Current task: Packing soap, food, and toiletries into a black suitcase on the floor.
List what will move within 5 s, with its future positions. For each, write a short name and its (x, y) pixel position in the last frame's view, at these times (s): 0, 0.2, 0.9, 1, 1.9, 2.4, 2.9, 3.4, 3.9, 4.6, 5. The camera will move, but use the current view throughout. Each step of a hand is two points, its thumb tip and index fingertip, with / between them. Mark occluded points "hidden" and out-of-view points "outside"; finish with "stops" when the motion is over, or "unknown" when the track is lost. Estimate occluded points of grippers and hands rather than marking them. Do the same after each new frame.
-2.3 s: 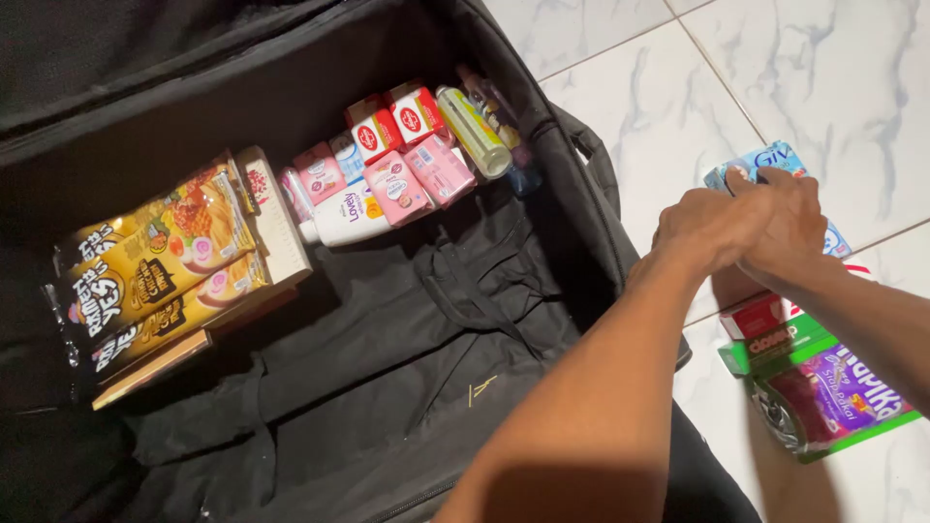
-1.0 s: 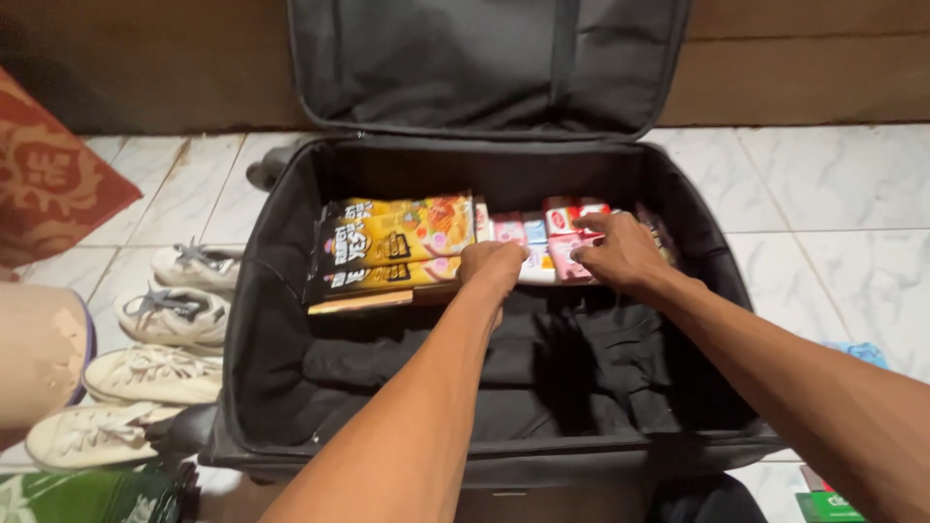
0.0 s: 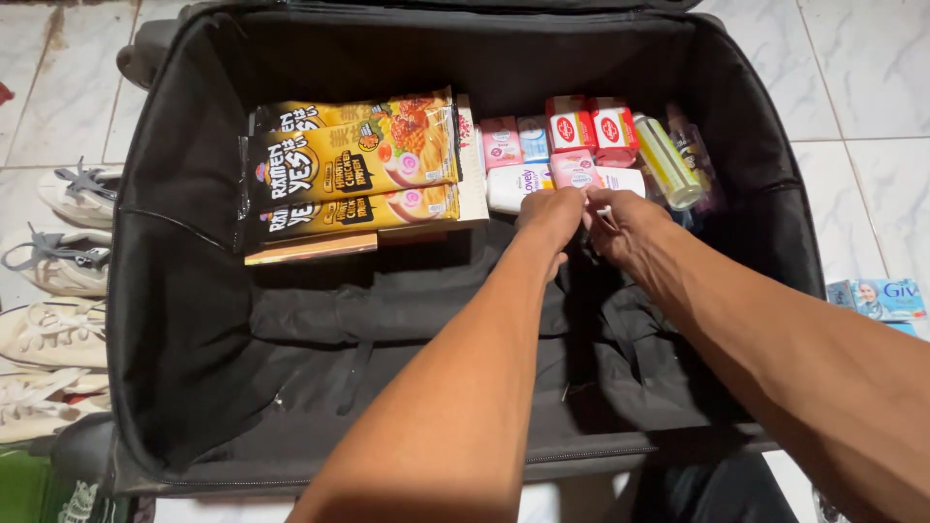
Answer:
pink baby soap box: (575, 176) (576, 175) (680, 175) (747, 190) hidden hidden outside outside (919, 391) (890, 382) (895, 382)
left hand: (577, 196)/(580, 207) (568, 191)/(563, 199) (677, 76)/(669, 25) outside unknown
right hand: (593, 190)/(590, 194) (596, 187)/(596, 186) (751, 310)/(719, 216) (877, 402)/(809, 248) unknown

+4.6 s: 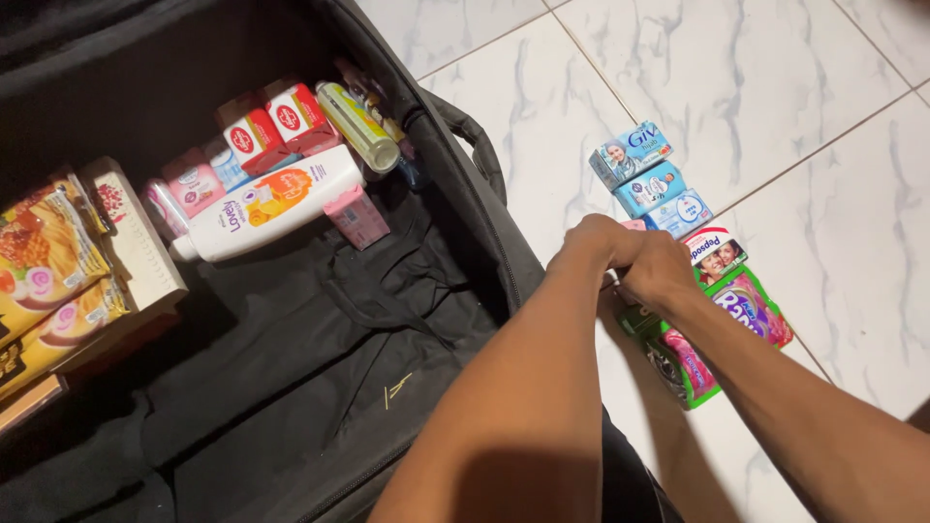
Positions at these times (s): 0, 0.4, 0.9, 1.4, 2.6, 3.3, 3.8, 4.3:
pink baby soap box: (634, 228) (635, 227) (623, 253) (611, 279) stops
pink baby soap box: (357, 218) (357, 218) (357, 218) hidden (356, 206) (264, 203) (22, 206) outside
left hand: (652, 240)/(623, 247) (650, 252)/(625, 255) (662, 252)/(628, 248) (301, 121)/(329, 93) (274, 275)/(285, 283) (123, 254)/(190, 247) outside unknown
right hand: (628, 278)/(636, 266) (617, 280)/(629, 274) (621, 281)/(628, 270) (559, 105)/(545, 60) (332, 246)/(322, 187) (188, 289)/(171, 240) outside unknown

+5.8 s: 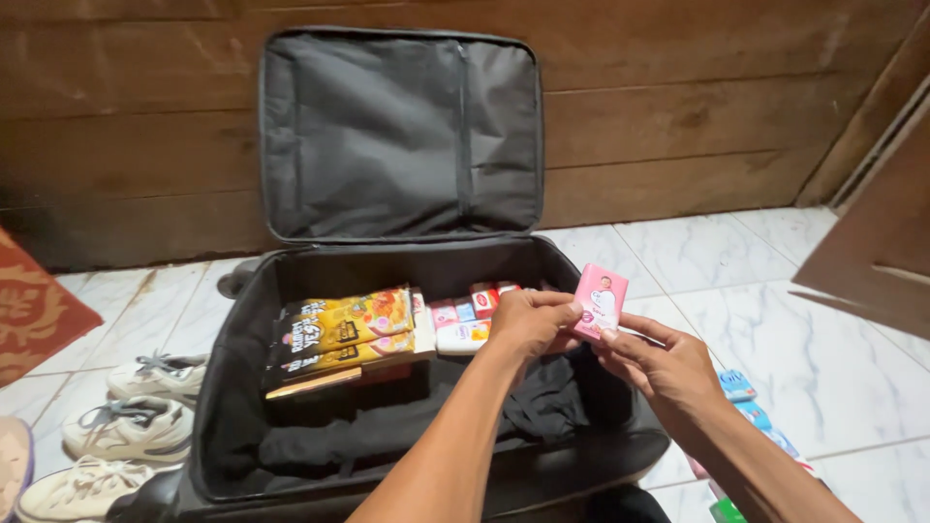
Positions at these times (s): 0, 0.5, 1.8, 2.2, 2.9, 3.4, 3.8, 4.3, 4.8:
pink baby soap box: (697, 465) (697, 465) (713, 438) (715, 444) (720, 444) (723, 448) (706, 443) stops
pink baby soap box: (599, 302) (684, 331) (703, 422) (708, 429) (711, 427) (705, 424) (699, 419) (691, 413) (691, 413)
left hand: (581, 305)/(581, 303) (666, 332)/(662, 320) (681, 384)/(680, 384) (689, 401)/(684, 397) (691, 423)/(688, 408) (698, 433)/(693, 419) (696, 351)/(696, 331) (476, 316)/(472, 316) (406, 300)/(412, 317)
right hand: (614, 334)/(607, 321) (694, 346)/(690, 337) (702, 443)/(711, 445) (702, 451)/(715, 444) (703, 452)/(715, 445) (702, 460)/(715, 451) (705, 385)/(711, 379) (576, 292)/(576, 291) (500, 333)/(509, 312)

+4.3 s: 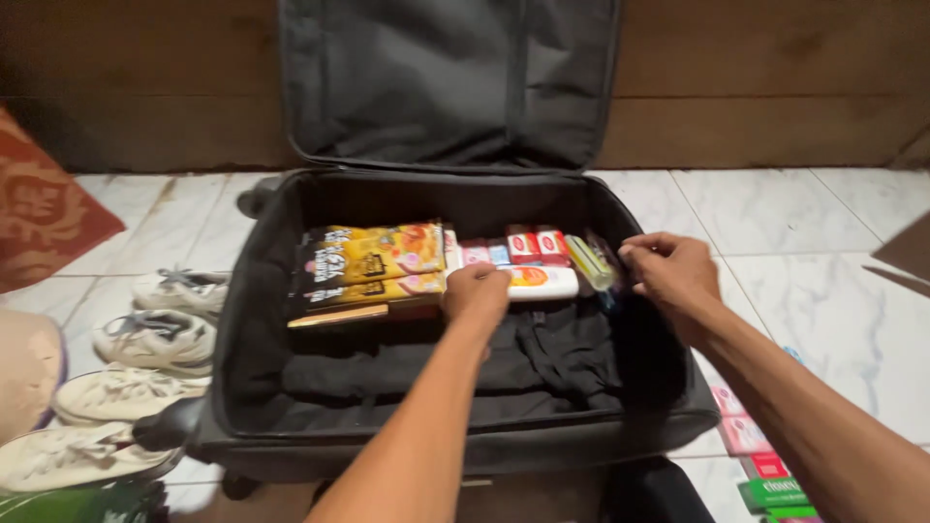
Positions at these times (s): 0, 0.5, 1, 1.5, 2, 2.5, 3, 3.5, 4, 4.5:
red and white Lifebuoy soap bar: (520, 244) (520, 244) (520, 244) (503, 236) (486, 228) (501, 210) (530, 172) (552, 176) (543, 84) (559, 83)
red and white Lifebuoy soap bar: (551, 243) (551, 243) (551, 243) (551, 243) (515, 232) (536, 223) (536, 238) stops
left hand: (506, 271)/(500, 270) (425, 248)/(430, 267) (437, 245)/(439, 262) (507, 212)/(500, 220) (486, 232)/(485, 241) (498, 219)/(504, 225) (509, 156)/(519, 165) (551, 139)/(545, 136) (526, 63)/(542, 75) (486, 4)/(533, 50)
right hand: (631, 250)/(629, 248) (533, 292)/(543, 266) (528, 266)/(535, 251) (521, 247)/(522, 220) (508, 234)/(515, 211) (519, 205)/(526, 202) (551, 163)/(542, 166) (584, 162)/(564, 158) (611, 66)/(571, 54) (631, 71)/(588, 41)

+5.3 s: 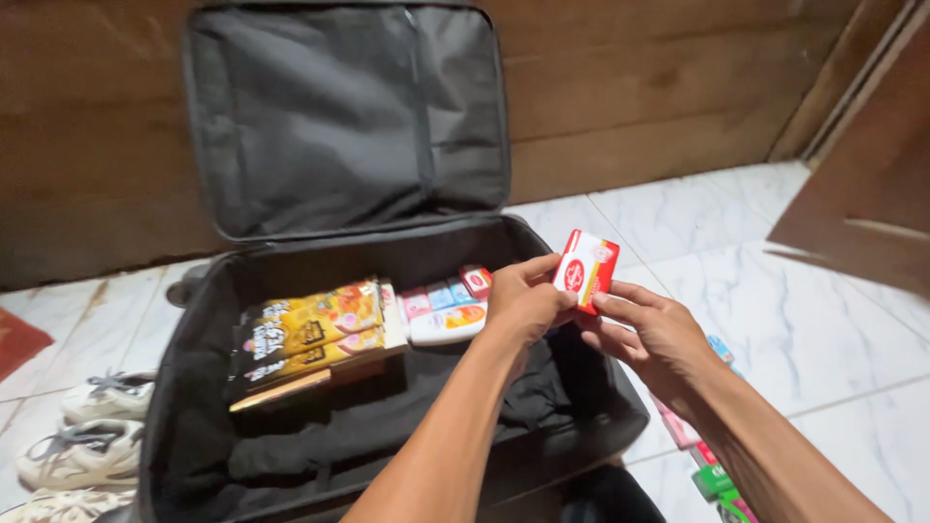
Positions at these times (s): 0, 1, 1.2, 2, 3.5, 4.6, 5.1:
red and white Lifebuoy soap bar: (586, 270) (656, 340) (658, 345) (654, 341) hidden (633, 344) (633, 344)
left hand: (570, 295)/(564, 258) (633, 331)/(623, 315) (639, 342)/(626, 328) (631, 377)/(628, 362) (449, 277)/(455, 282) (457, 290)/(457, 296) (458, 300)/(457, 308)
right hand: (603, 297)/(592, 289) (642, 344)/(643, 349) (642, 349)/(644, 357) (630, 393)/(635, 358) (452, 294)/(456, 277) (494, 308)/(492, 300) (469, 297)/(485, 284)

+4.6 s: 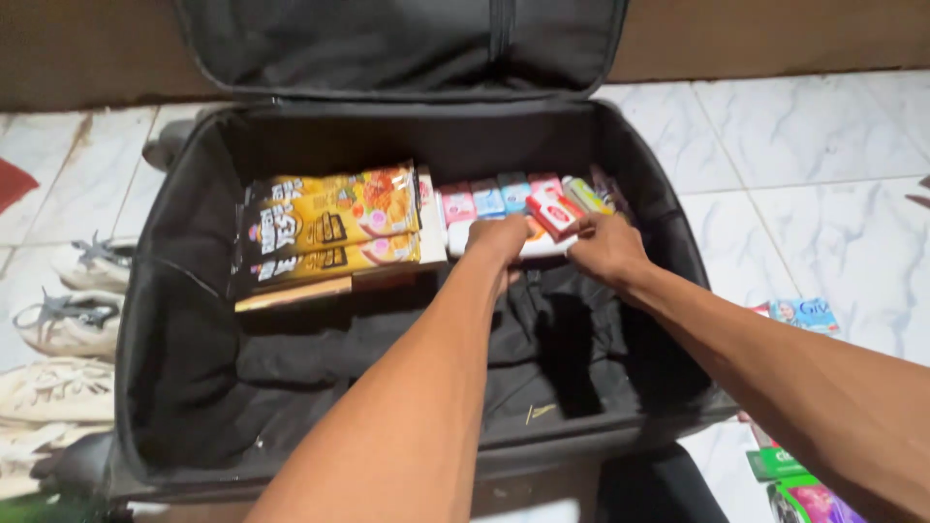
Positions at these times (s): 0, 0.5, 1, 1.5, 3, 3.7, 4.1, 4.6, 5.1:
red and white Lifebuoy soap bar: (554, 212) (538, 199) (532, 224) (557, 240) (856, 325) (766, 308) stops
left hand: (534, 218)/(531, 224) (527, 225)/(522, 231) (524, 230)/(525, 239) (541, 232)/(537, 205) (689, 313)/(680, 309) (635, 265)/(635, 270) (713, 240)/(659, 189) (712, 241)/(656, 192) (655, 245)/(618, 226)
right hand: (576, 245)/(573, 231) (539, 218)/(560, 201) (522, 254)/(549, 262) (575, 262)/(555, 250) (849, 346)/(840, 348) (761, 316)/(755, 319) (761, 319)/(758, 323) (764, 319)/(767, 327) (792, 269)/(798, 276)

